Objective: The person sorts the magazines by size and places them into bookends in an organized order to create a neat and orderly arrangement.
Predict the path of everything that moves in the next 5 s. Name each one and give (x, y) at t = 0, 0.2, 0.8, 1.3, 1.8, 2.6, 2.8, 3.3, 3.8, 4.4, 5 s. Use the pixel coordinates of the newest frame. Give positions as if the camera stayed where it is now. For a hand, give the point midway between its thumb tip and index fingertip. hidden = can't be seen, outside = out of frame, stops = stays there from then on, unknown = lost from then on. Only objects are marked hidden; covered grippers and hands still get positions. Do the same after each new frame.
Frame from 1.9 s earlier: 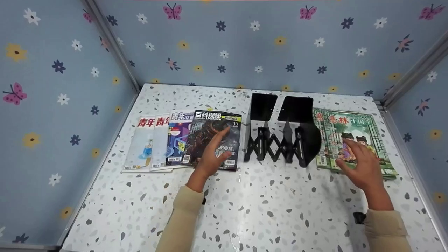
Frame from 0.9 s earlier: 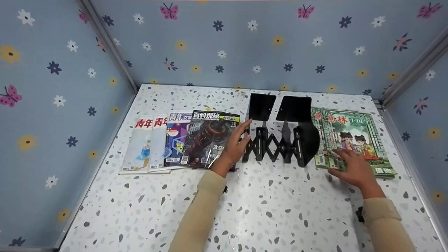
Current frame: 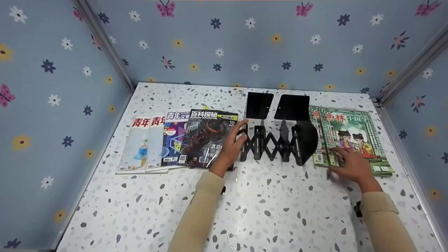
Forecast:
green illustrated magazine: (354, 139) (353, 139) (355, 139) (355, 137) (355, 136) (358, 136) (360, 135) (362, 127) (370, 118) (369, 110) (361, 86)
right hand: (324, 155) (324, 155) (328, 149) (326, 147) (326, 141) (333, 133) (337, 132) (351, 130) (366, 131) (369, 126) (361, 119)

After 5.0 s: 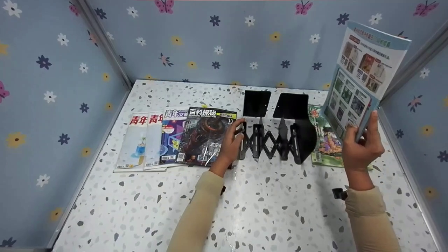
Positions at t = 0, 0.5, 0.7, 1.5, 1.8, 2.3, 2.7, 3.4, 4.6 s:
green illustrated magazine: (361, 84) (342, 76) (331, 77) (299, 79) (287, 79) (280, 89) (276, 89) (275, 87) (303, 84)
right hand: (361, 118) (343, 116) (333, 117) (303, 118) (289, 116) (276, 118) (271, 120) (270, 120) (298, 119)

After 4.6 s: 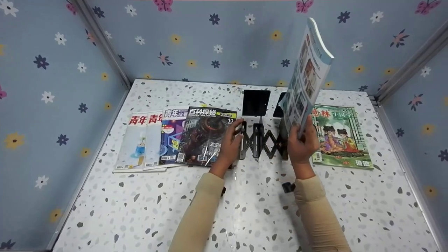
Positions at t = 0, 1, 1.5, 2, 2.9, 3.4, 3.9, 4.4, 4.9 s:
green illustrated magazine: (304, 84) (299, 94) (296, 102) (294, 107) (292, 114) (295, 116) stops
right hand: (299, 119) (297, 127) (291, 133) (291, 134) (285, 136) (285, 138) (284, 138) (283, 140) (292, 140)

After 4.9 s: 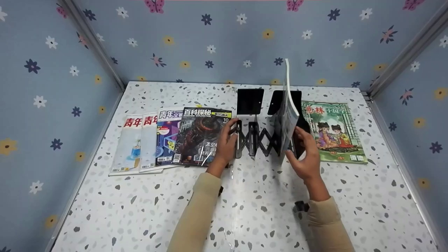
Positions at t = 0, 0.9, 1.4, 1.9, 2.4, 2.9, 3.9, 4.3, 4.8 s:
right hand: (287, 137) (308, 132) (306, 142) (303, 149) (304, 148) (304, 146) (306, 141) (303, 138) (307, 129)

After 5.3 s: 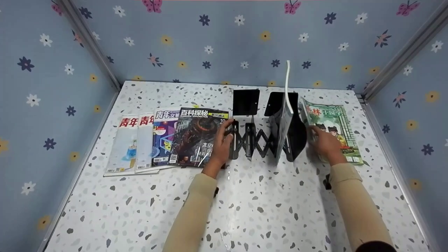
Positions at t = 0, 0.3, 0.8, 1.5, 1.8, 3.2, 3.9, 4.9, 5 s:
green illustrated magazine: (284, 116) (284, 116) (284, 117) (284, 117) (285, 118) (273, 117) stops
green illustrated magazine: (330, 131) (332, 129) (336, 123) (335, 103) (336, 97) (296, 87) (281, 102) (276, 110) (276, 110)
right hand: (304, 129) (308, 127) (320, 127) (329, 121) (333, 118) (296, 123) (285, 132) stops

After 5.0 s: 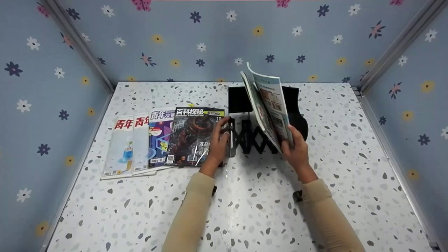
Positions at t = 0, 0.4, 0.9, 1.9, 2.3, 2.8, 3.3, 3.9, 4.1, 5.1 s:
green illustrated magazine: (260, 115) (260, 115) (260, 115) (260, 115) (277, 115) (283, 112) (279, 116) (279, 115) (278, 114) (274, 113)
green illustrated magazine: (272, 106) (267, 111) (267, 110) (267, 109) (278, 103) (293, 88) (287, 100) (289, 102) (286, 102) (283, 102)
right hand: (283, 130) (279, 133) (274, 135) (271, 137) (278, 137) (280, 134) (277, 133) (276, 132) (275, 132) (272, 131)

